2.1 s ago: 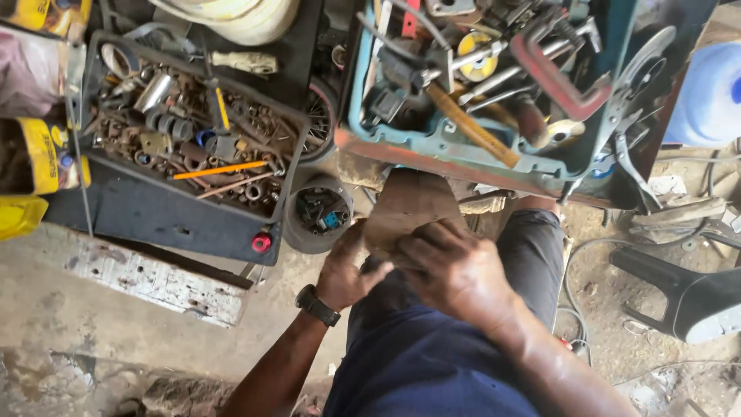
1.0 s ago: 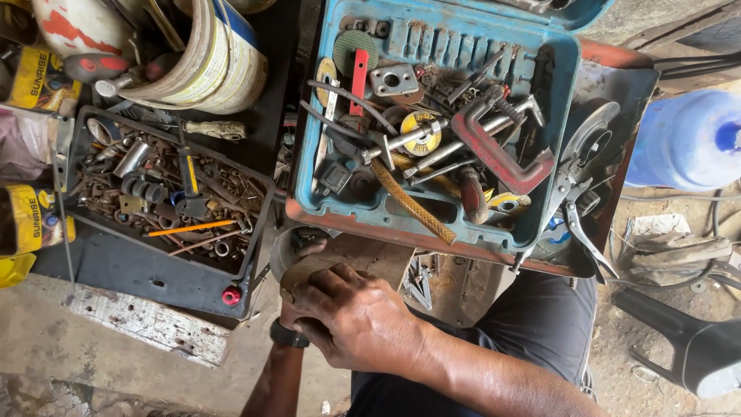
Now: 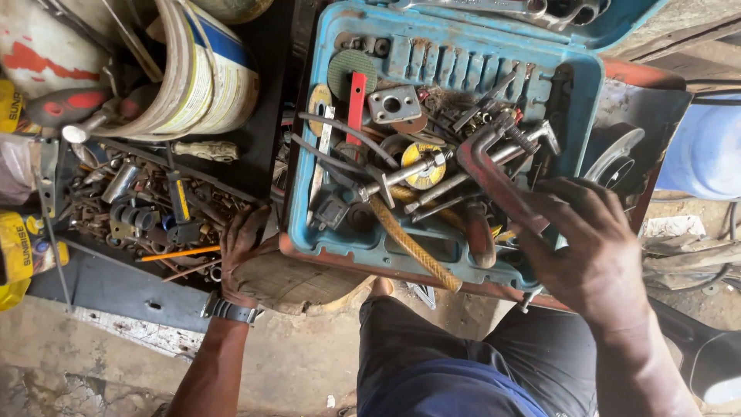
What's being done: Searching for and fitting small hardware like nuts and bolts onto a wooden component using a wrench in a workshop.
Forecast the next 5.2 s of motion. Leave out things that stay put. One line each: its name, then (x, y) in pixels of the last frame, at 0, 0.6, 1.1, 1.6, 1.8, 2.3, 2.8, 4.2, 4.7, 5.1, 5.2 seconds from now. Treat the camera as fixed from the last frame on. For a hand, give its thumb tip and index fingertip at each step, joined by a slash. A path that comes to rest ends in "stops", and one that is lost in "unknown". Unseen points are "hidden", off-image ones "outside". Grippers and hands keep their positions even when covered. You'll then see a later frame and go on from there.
wooden board: (303, 280) (292, 279) (291, 280) (293, 277) (294, 278) (290, 274) (289, 277) (285, 274) (292, 277) (289, 266) (291, 268)
red C-clamp: (500, 180) (482, 204) (436, 212) stops
thin hex key: hidden hidden hidden hidden hidden hidden hidden hidden (476, 98) (527, 129) (527, 143)
left hand: (283, 241)/(267, 212) (282, 239)/(285, 228) (278, 239)/(268, 213) (275, 234)/(277, 204) (288, 249)/(286, 224) (284, 244)/(277, 217) (278, 240)/(276, 218) (277, 240)/(274, 217) (293, 251)/(286, 223) stops
right hand: (516, 224)/(526, 198) (511, 254)/(507, 229) (479, 123)/(472, 116) (443, 96)/(447, 101) (467, 94)/(461, 98) (480, 95)/(487, 90) (577, 131)/(575, 117) (542, 196)/(542, 192) (467, 100)/(461, 101) (551, 101)/(547, 102) (551, 113)/(545, 117)

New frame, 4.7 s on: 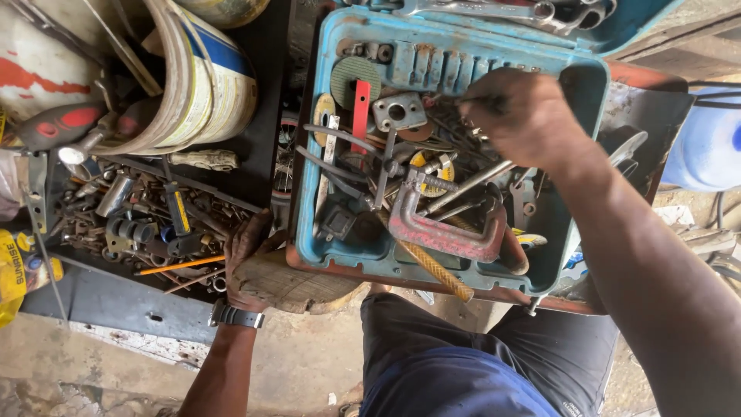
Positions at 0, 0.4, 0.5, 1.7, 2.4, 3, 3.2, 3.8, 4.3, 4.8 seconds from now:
wooden board: (295, 284) (292, 273) (294, 275) (330, 268) (316, 265) (295, 291) (291, 291) (283, 299) stops
brass-coloured chain: (490, 126) (490, 126) (490, 126) (490, 126) (490, 126) (515, 137) (560, 170) (548, 211) (539, 204) (534, 221)
thin hex key: (480, 102) (537, 138) (538, 152) hidden hidden hidden hidden hidden hidden hidden
left hand: (295, 257)/(287, 229) (291, 254)/(285, 226) (289, 252)/(285, 228) (256, 247)/(211, 225) (300, 257)/(288, 229) (289, 259)/(272, 226) (280, 257)/(264, 223) (273, 250)/(260, 219) (270, 245)/(262, 220) (274, 252)/(259, 223)
right hand: (472, 104)/(465, 105) (562, 109)/(557, 111) (563, 122)/(557, 126) (70, 286)/(29, 276) (477, 262)/(469, 257) (509, 146)/(508, 129) (572, 184)/(580, 167) (553, 233)/(569, 223) (546, 235)/(553, 223) (484, 143)/(493, 137)

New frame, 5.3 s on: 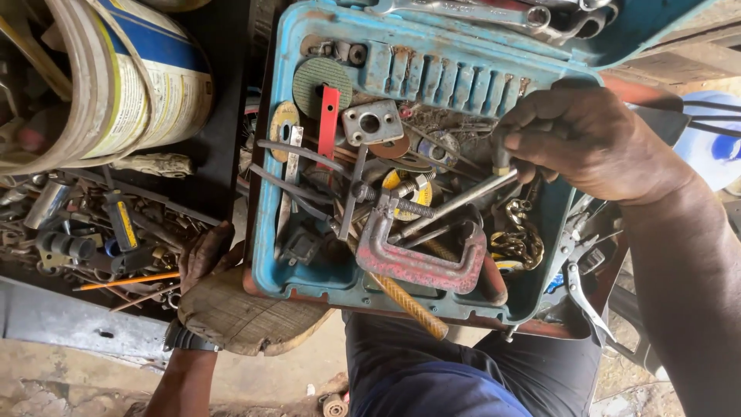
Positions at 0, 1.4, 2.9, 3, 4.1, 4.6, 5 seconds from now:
wooden board: (249, 315) (240, 318) (248, 311) (250, 308) (248, 284) (250, 284) (250, 296)
L-shaped steel socket wrench: (461, 202) (445, 203) (473, 231) stops
long dark hex keys: hidden hidden hidden hidden (616, 322) (622, 222) hidden
left hand: (246, 263)/(223, 232) (241, 275)/(221, 238) (228, 257)/(232, 233) (233, 262)/(229, 231) (241, 257)/(225, 226) (209, 235)/(223, 218) (246, 263)/(230, 230)
right hand: (506, 140)/(503, 144) (513, 156)/(484, 155) (467, 178)/(478, 178) (470, 180)/(481, 182) (608, 351)/(595, 346) (626, 238)/(629, 262) (627, 195)/(632, 186)

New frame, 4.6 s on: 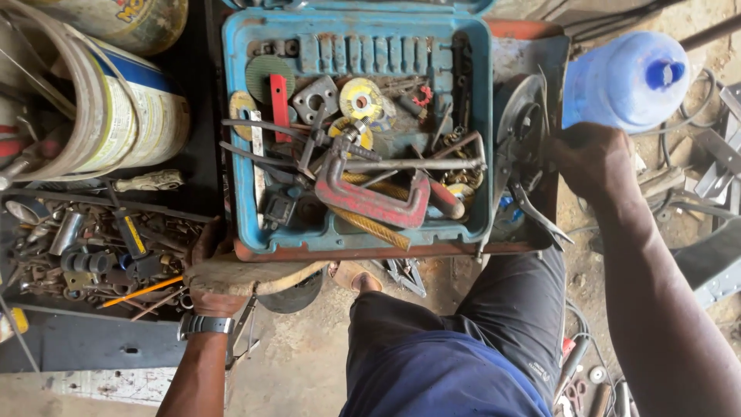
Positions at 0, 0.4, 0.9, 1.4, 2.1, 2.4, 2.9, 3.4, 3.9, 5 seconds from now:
wooden board: (252, 276) (253, 282) (246, 291) (243, 294) (244, 292) (247, 291) (250, 287) (258, 281) (306, 239) (238, 272)
steel hex key: hidden hidden hidden hidden hidden (471, 139) (465, 132) (456, 116) (207, 294) hidden
left hand: (208, 236)/(218, 221) (244, 254)/(226, 227) (232, 253)/(219, 228) (214, 246)/(212, 228) (223, 249)/(216, 226) (231, 251)/(217, 228) (230, 247)/(222, 224) (227, 251)/(228, 226) (280, 253)/(239, 213) (260, 249)/(248, 220)
right hand: (551, 145)/(561, 166) (537, 107)/(538, 98) (469, 115)/(465, 86) (472, 119)/(464, 89) (475, 140)/(464, 126) (483, 133)/(473, 132) (481, 115)/(471, 114) (507, 66)/(504, 81) (238, 274)/(238, 258) (245, 308)/(239, 270)

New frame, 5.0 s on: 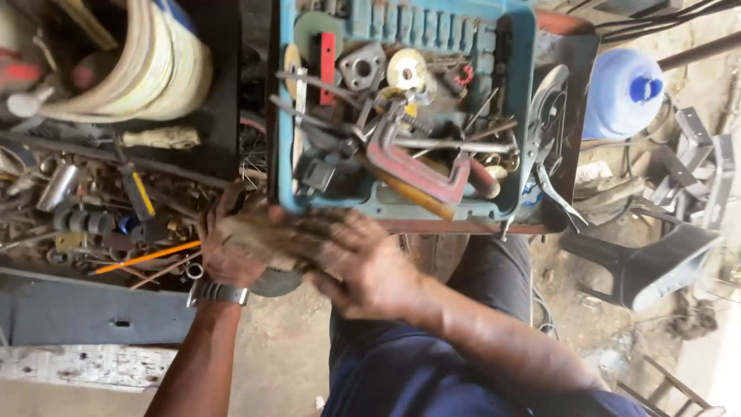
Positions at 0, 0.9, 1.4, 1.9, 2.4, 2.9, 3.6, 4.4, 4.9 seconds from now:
wooden board: (269, 241) (254, 269) (262, 275) (269, 283) (281, 272) (292, 261) (296, 256) stops
red flat bar with holes: (328, 67) (328, 67) (328, 67) (328, 67) (328, 67) (347, 85) stops
small dark round nut: hidden hidden hidden hidden hidden outside (341, 14) (396, 31) hidden
left hand: (276, 222)/(267, 190) (251, 223)/(240, 199) (267, 236)/(250, 206) (274, 242)/(258, 213) (282, 236)/(255, 198) (284, 229)/(260, 195) (270, 225)/(258, 191) stops
right hand: (301, 272)/(296, 232) (499, 157)/(510, 117) (485, 90)/(479, 75) (471, 57)/(475, 57) (408, 45)/(389, 26) (369, 53)/(365, 56) (354, 12)/(354, 20) (416, 34)/(404, 24) unknown

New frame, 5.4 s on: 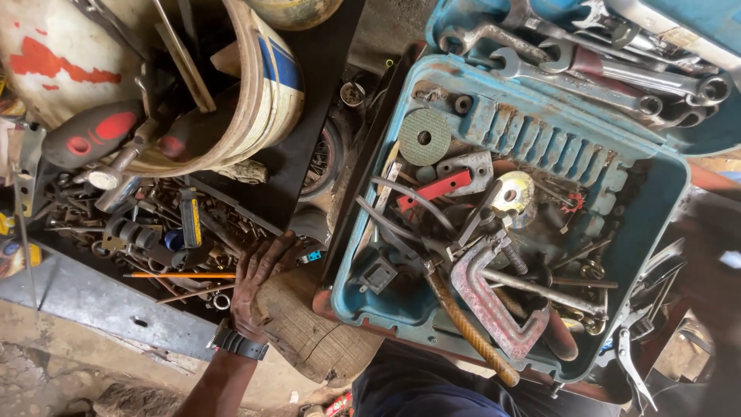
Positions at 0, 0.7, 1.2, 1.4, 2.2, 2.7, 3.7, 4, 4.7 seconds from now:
wooden board: (313, 327) (321, 323) (315, 312) (312, 310) (298, 304) (292, 308) (318, 319) (316, 319) (308, 334)
green cutting disc: (424, 137) (424, 137) (424, 137) (424, 137) (424, 137) (424, 137) (539, 137) (531, 131) (614, 225)
small dark metal nut: (431, 95) (443, 91) (552, 200) (589, 227) (667, 281) hidden hidden hidden hidden
left hand: (301, 284)/(299, 243) (307, 286)/(302, 246) (311, 293)/(301, 241) (309, 269)/(310, 239) (304, 277)/(299, 235) (297, 270)/(292, 236) (309, 291)/(300, 244) (308, 287)/(299, 244) (298, 278)/(297, 247)
right hand: (637, 203)/(647, 197) (492, 109)/(450, 82) (565, 218)/(562, 206) (599, 241)/(597, 227) (701, 295)/(696, 284) (654, 227)/(658, 222) (535, 135)/(534, 129) (525, 137)/(536, 118) (610, 227)/(625, 220)

